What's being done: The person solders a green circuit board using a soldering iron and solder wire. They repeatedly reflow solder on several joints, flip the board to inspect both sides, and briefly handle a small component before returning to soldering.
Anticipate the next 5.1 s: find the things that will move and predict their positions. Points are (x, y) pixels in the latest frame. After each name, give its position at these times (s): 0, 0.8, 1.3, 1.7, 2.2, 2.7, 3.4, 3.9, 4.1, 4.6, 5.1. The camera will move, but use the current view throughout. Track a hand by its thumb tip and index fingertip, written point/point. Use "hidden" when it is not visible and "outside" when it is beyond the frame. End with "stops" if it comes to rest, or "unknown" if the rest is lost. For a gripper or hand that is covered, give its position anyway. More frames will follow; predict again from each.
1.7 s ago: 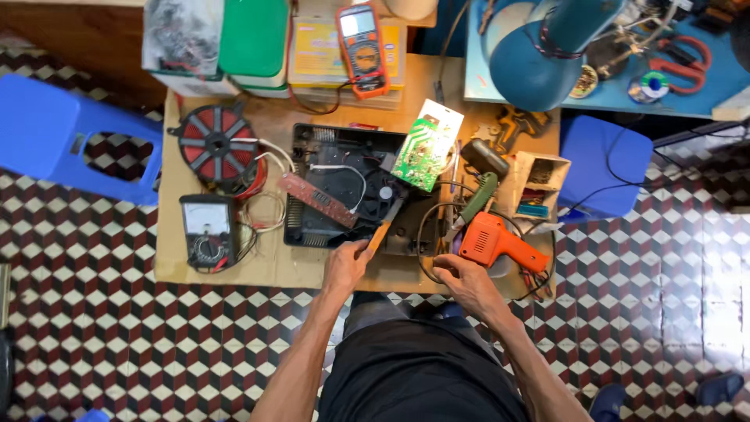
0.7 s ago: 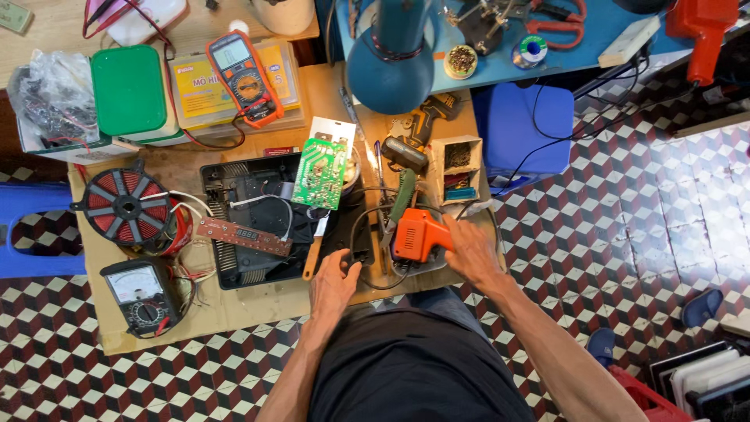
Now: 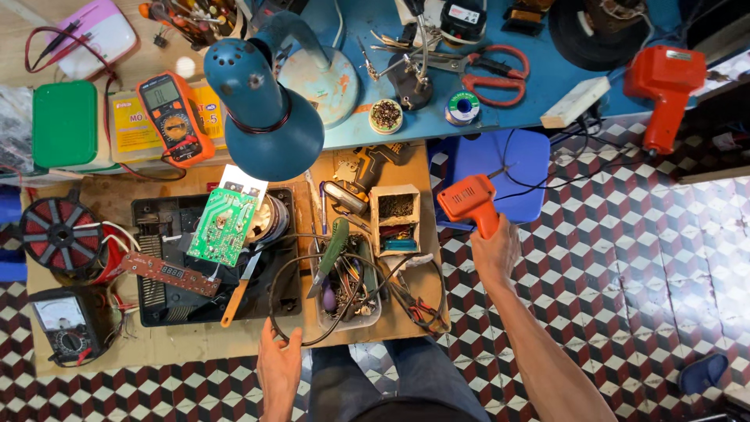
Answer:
orange soldering gun: (473, 202) (411, 174) (426, 180) stops
dark green plastic handle shell: (369, 272) (369, 272) (365, 276) (361, 279) (362, 276) (361, 265) (342, 262) (348, 258) (344, 253) (318, 246) (330, 258)
dark green plastic handle cover: hidden hidden hidden hidden hidden hidden (339, 253) (364, 226) (374, 215) (339, 255) (335, 265)
black power cable: (273, 311) (266, 305) (264, 313) (264, 313) (260, 314) (343, 307) (305, 346) (305, 348) (303, 343) (288, 344) (308, 340)
left hand: (299, 331)/(268, 318) (317, 300)/(317, 292) (361, 281)/(353, 287) (357, 299)/(346, 303) (347, 291)/(336, 301) (363, 243)/(367, 251) (324, 241)/(350, 260) (331, 238)/(342, 267) (320, 245)/(350, 264) (304, 254)/(302, 232) (315, 259)/(304, 257)
right hand: (477, 230)/(500, 211) (420, 207)/(439, 171) (415, 300)/(431, 272) (398, 308)/(404, 288) (373, 311)/(376, 305) (362, 282)/(363, 294) (356, 232)/(338, 234) (348, 222)/(338, 223) (381, 202)/(373, 197) (331, 223)/(321, 228) (321, 240)/(312, 239)

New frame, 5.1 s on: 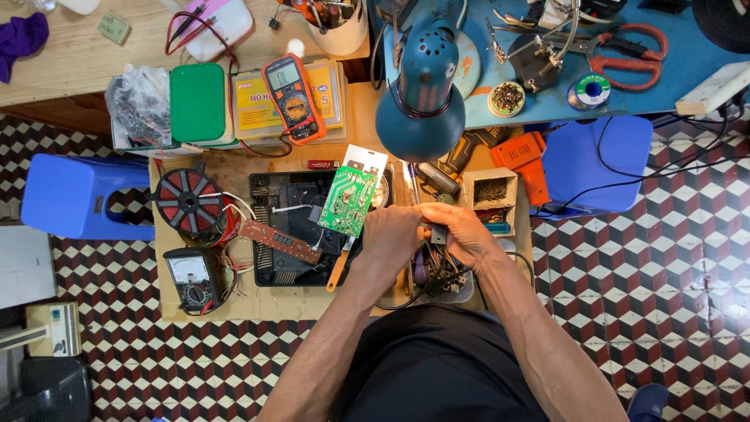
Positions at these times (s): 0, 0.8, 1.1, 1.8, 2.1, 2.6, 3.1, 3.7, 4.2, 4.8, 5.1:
dark green plastic handle shell: (422, 231) (411, 226) (413, 225) (421, 216) (417, 220) (440, 232) (447, 262) (457, 250) (443, 239) (439, 224) hidden
dark green plastic handle cover: (438, 234) (443, 229) (444, 227) (455, 212) (470, 218) (483, 215) (478, 220) (467, 233) hidden hidden hidden
black power cable: (407, 304) (401, 303) (402, 302) (406, 296) (407, 299) (356, 267) (359, 264) (351, 268) (360, 258) (346, 261) (354, 271)
left hand: (423, 227)/(412, 225) (415, 225)/(409, 207) (416, 224)/(410, 206) (416, 226)/(410, 217) (416, 231)/(410, 205) (450, 237)/(455, 228) (467, 238)/(475, 242) (471, 243)/(476, 242) (447, 246)/(445, 238) (445, 229)/(437, 217) (436, 206)/(439, 195)
right hand: (427, 210)/(415, 210) (429, 201)/(419, 201) (423, 200)/(416, 202) (450, 179)/(436, 195) (465, 184)/(456, 192) (495, 179)/(487, 183) (497, 182)/(486, 187) (479, 204)/(473, 210) (530, 210)/(526, 212) (498, 199)/(492, 203) (465, 178)/(458, 182)

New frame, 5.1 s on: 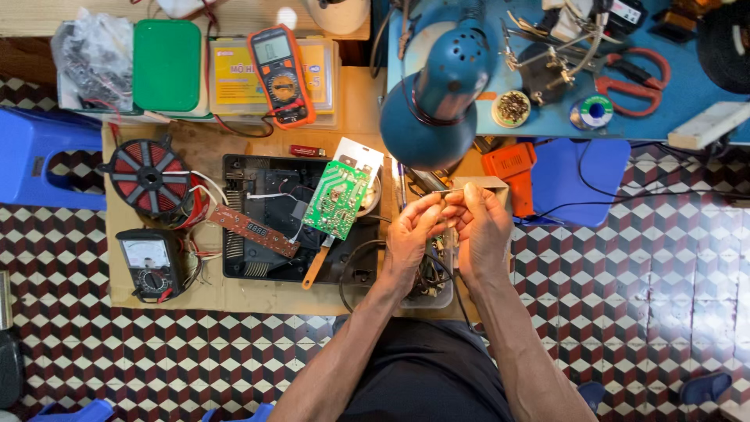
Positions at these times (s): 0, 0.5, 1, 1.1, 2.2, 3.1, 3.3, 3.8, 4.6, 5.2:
dark green plastic handle shell: hidden hidden hidden hidden hidden hidden hidden hidden (439, 236) (460, 230)
black power cable: (343, 272) (336, 267) (335, 267) (335, 268) (331, 269) (348, 269) (347, 270) (341, 298) (331, 298) (331, 298)
left hand: (439, 213)/(440, 201) (400, 174)/(406, 167) (401, 176)/(401, 169) (401, 176)/(403, 169) (403, 178)/(407, 168) (416, 225)/(417, 232) (413, 255)/(414, 251) (423, 251)/(419, 256) (451, 249)/(436, 243) (471, 238)/(462, 222)
right hand: (473, 190)/(465, 192) (430, 183)/(424, 181) (422, 183)/(416, 182) (423, 183)/(416, 181) (428, 190)/(422, 184) (486, 244)/(482, 240) (491, 261)/(487, 253) (499, 267)/(492, 257) (509, 124)/(507, 115) (513, 195)/(491, 184)

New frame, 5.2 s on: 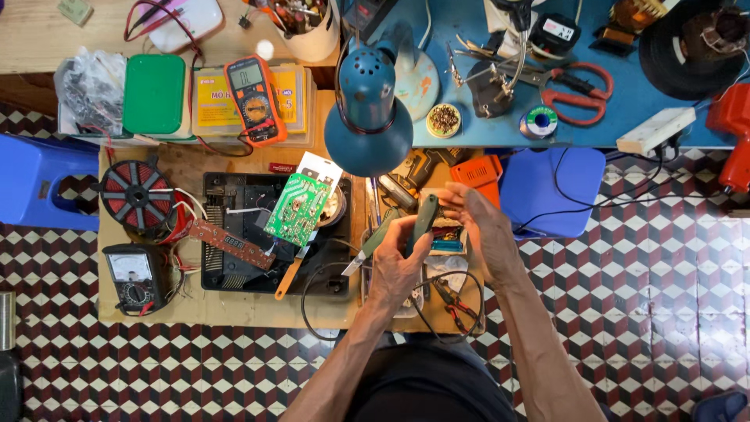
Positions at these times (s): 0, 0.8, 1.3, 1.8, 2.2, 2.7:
dark green plastic handle shell: (421, 227) (438, 254) (433, 251) (450, 242) (439, 212) (441, 206)
dark green plastic handle cover: hidden (460, 243) (520, 227) (467, 272) (486, 230) (469, 243)
left hand: (429, 234)/(424, 220) (448, 264)/(439, 244) (447, 255)/(446, 241) (426, 222)/(441, 215) (401, 193)/(429, 192) (394, 186)/(417, 179)
right hand: (467, 193)/(450, 184) (472, 229)/(468, 220) (533, 225)/(521, 214) (475, 244)/(465, 245) (463, 211)/(468, 210) (470, 210)/(464, 214)

